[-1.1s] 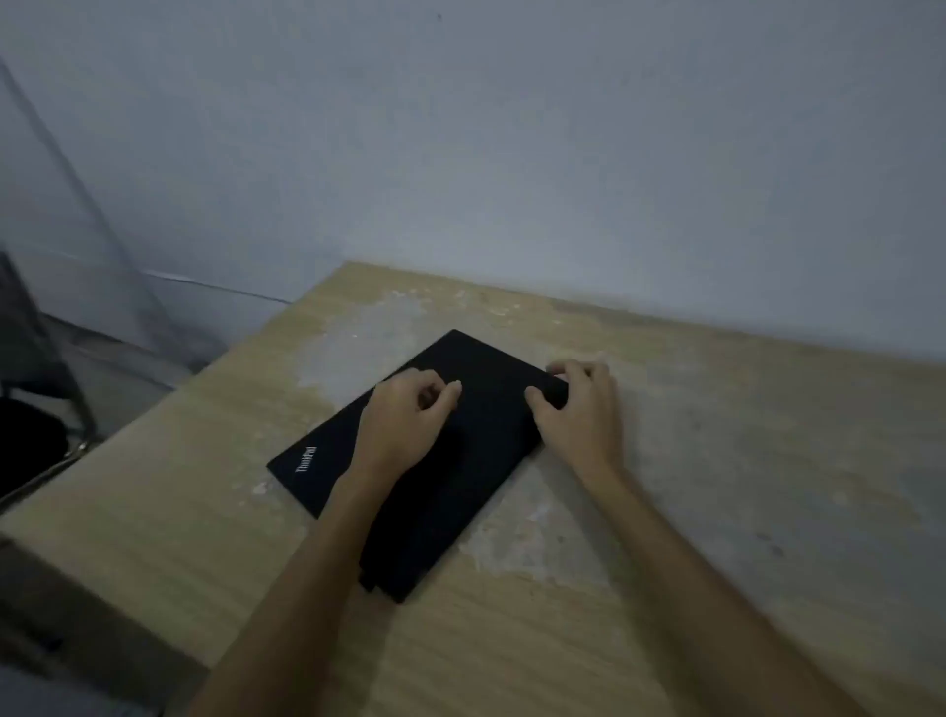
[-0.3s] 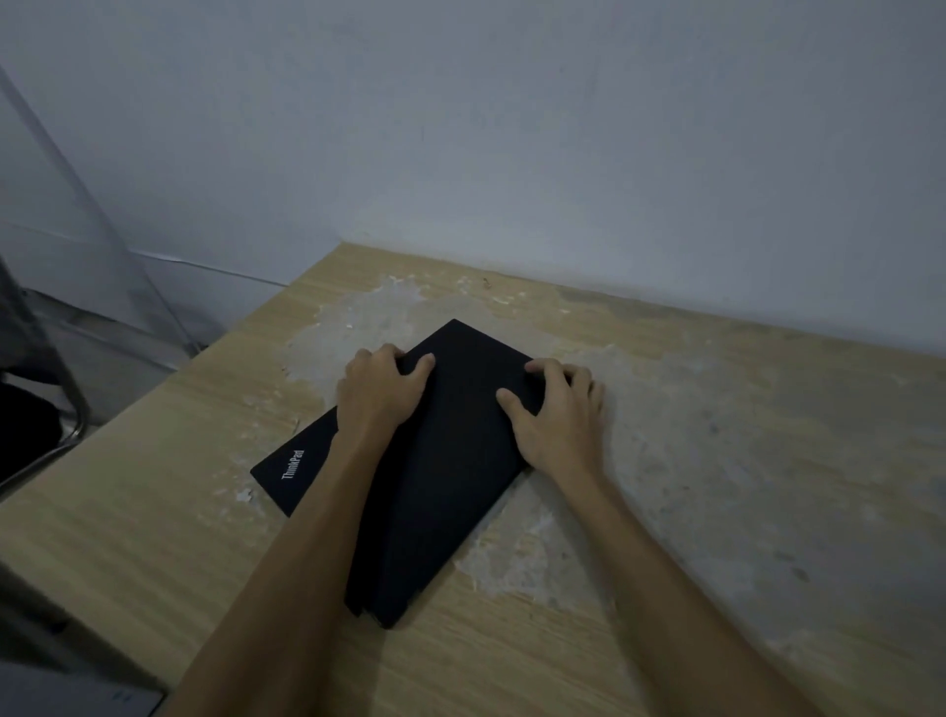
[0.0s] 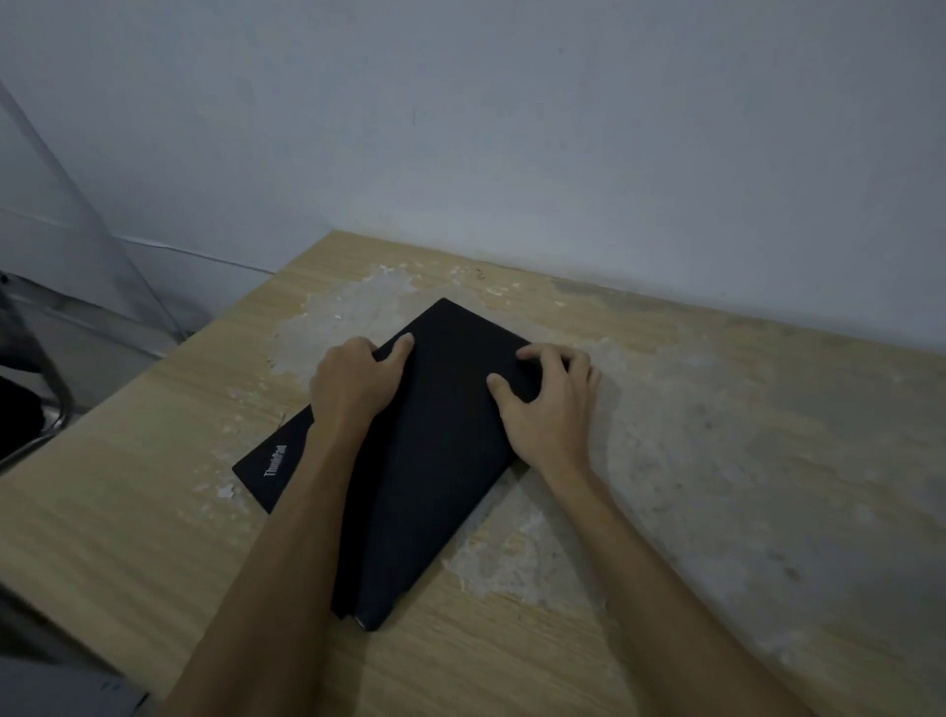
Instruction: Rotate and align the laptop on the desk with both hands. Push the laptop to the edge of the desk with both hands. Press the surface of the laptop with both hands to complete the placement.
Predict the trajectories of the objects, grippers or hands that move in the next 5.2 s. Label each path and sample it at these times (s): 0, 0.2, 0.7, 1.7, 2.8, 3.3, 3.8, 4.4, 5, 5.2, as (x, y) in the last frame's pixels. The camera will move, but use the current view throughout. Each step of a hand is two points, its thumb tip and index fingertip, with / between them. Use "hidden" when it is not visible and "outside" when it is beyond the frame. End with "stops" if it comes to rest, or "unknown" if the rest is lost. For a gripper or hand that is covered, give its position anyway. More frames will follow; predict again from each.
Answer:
black ThinkPad laptop: (404, 446) (406, 447) (432, 444) (597, 491) (641, 355) (692, 346) (769, 396) (730, 416) (698, 430) (693, 429)
left hand: (406, 331)/(376, 377) (405, 327)/(374, 378) (395, 322)/(385, 352) (643, 297)/(596, 344) (474, 180)/(475, 259) (498, 216)/(515, 281) (593, 243)/(585, 309) (619, 296)/(607, 322) (603, 332)/(587, 334) (595, 333)/(580, 328)
right hand: (491, 376)/(516, 357) (502, 366)/(550, 331) (532, 338)/(579, 300) (637, 332)/(647, 288) (832, 237)/(777, 249) (864, 236)/(861, 306) outside (871, 327)/(902, 383) (811, 365)/(823, 385) (808, 368)/(826, 387)

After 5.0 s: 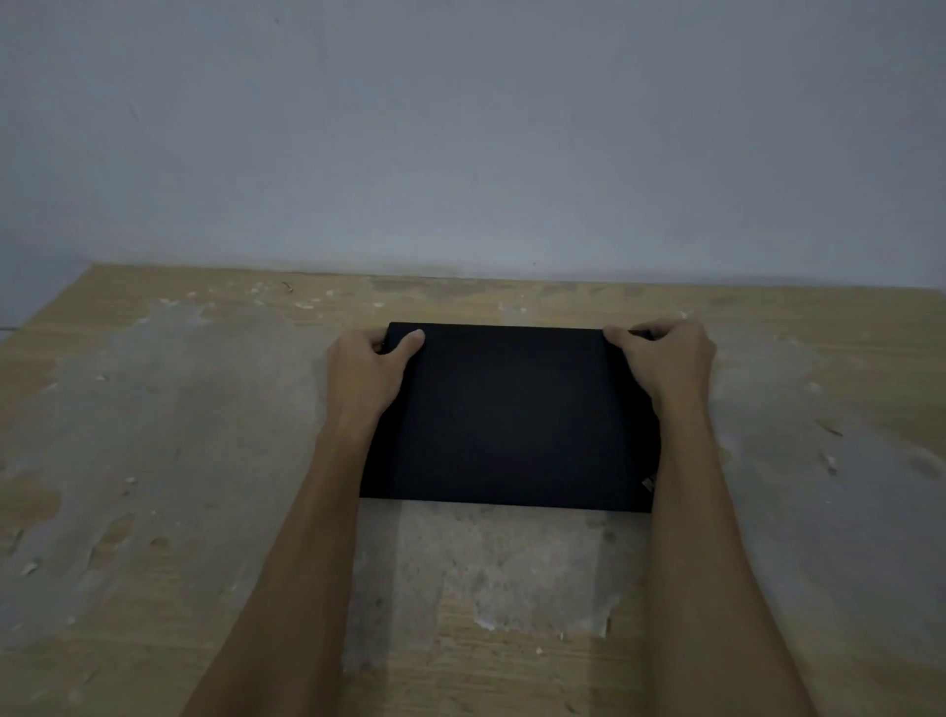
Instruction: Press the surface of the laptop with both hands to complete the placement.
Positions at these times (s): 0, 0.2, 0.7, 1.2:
left hand: (415, 332)/(405, 336) (407, 334)/(395, 332) (450, 379)/(438, 352) (507, 511)/(499, 399)
right hand: (608, 323)/(621, 340) (606, 327)/(623, 341) (599, 359)/(622, 353) (505, 499)/(527, 397)

